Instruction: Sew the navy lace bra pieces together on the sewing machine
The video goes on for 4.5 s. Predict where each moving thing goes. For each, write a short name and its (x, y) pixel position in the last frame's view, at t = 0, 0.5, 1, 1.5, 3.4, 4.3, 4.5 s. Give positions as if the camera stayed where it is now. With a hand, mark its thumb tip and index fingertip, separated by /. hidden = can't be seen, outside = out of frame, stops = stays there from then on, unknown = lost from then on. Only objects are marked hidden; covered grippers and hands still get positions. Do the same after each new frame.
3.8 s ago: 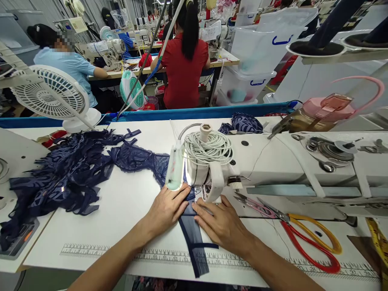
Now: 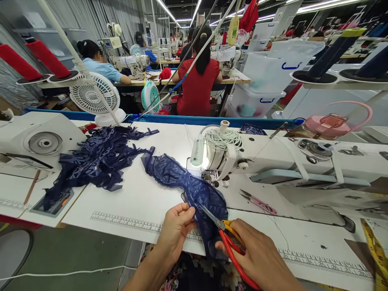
navy lace bra: (193, 188) (191, 186) (191, 186) (192, 186) (174, 279) (209, 205) (206, 202)
scissors with red and yellow handles: (227, 232) (218, 231) (219, 232) (217, 227) (270, 198) stops
left hand: (198, 207)/(198, 211) (199, 207)/(199, 210) (200, 208)/(198, 211) (202, 209)/(197, 213) (186, 276)/(197, 241) (210, 237)/(207, 210) (221, 245)/(216, 214)
right hand: (219, 239)/(230, 241) (213, 236)/(225, 242) (216, 237)/(223, 243) (211, 234)/(222, 236) (243, 290)/outside (223, 210)/(213, 203) (213, 195)/(208, 193)

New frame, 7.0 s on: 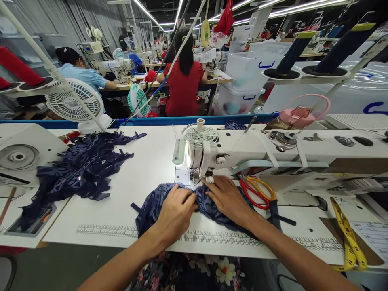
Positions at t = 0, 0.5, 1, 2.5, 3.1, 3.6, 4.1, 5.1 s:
navy lace bra: (200, 199) (207, 213) (224, 241) (221, 221) (222, 221) (219, 261) outside outside
scissors with red and yellow handles: (253, 189) (253, 189) (251, 186) (248, 239) (249, 240) (255, 195) (248, 186) (248, 186)
left hand: (194, 204)/(198, 195) (210, 214)/(200, 218) (225, 249)/(218, 243) (220, 226)/(216, 227) (222, 227)/(216, 227) outside (143, 246)/(156, 253) (181, 274)/(180, 271)
right hand: (209, 190)/(203, 184) (232, 185)/(224, 180) (261, 195)/(259, 189) (248, 238)/(256, 239) (244, 243)/(256, 242) (253, 197)/(261, 196) (231, 205)/(221, 195) outside/(191, 287)

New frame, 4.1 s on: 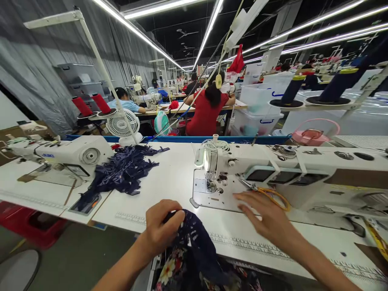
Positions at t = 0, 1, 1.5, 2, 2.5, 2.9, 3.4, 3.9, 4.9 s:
navy lace bra: (195, 242) outside (211, 268) (188, 258) (158, 175) (179, 187) stops
left hand: (176, 212)/(185, 216) (200, 249)/(199, 250) (207, 234)/(205, 246) (183, 223)/(182, 234) (165, 188)/(172, 189) (204, 215)/(202, 198) (210, 208)/(208, 195) (208, 212)/(205, 197) (208, 212)/(206, 197)
right hand: (243, 204)/(234, 197) (204, 256)/(208, 261) (219, 245)/(215, 240) (193, 241)/(198, 249) (172, 177)/(171, 182) (208, 198)/(202, 197) (217, 193)/(212, 193) (214, 190)/(211, 187) (217, 193)/(212, 193)

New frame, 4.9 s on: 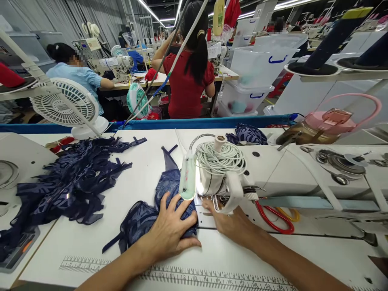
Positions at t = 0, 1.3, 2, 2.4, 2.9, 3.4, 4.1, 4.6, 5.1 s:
navy lace bra: (158, 206) (164, 201) (163, 200) (165, 201) (168, 200) (165, 191) (168, 194) (171, 193) (166, 192)
left hand: (200, 241)/(196, 215) (203, 225)/(203, 211) (193, 200)/(193, 204) (197, 208)/(201, 208) (200, 227)/(202, 222) (194, 213)/(198, 212) (202, 208)/(197, 201) (197, 209)/(202, 210) (190, 215)/(203, 211)
right hand: (210, 207)/(203, 206) (224, 212)/(223, 222) (221, 211)/(214, 211) (210, 219)/(204, 218) (216, 221)/(207, 226) (216, 214)/(201, 208) (216, 214)/(209, 215) (217, 211)/(210, 214) (215, 214)/(202, 209)

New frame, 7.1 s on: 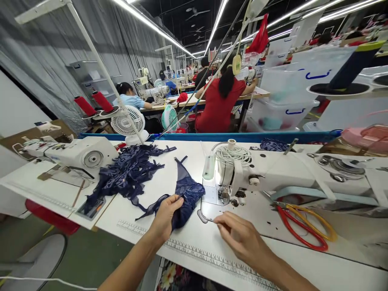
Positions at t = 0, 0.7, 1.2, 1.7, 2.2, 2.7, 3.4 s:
navy lace bra: (181, 198) (225, 241) (223, 237) (218, 233) (219, 235) (224, 235) (227, 238)
left hand: (188, 198)/(188, 203) (187, 213)/(191, 216) (215, 237)/(219, 223) (226, 267)/(227, 240) (223, 274)/(226, 243) (226, 257)/(230, 239) (222, 256)/(228, 241)
right hand: (221, 223)/(215, 226) (248, 235)/(249, 249) (241, 247)/(225, 237) (217, 219)/(223, 220) (220, 219)/(224, 218) (235, 241)/(226, 236) (240, 236)/(229, 227)

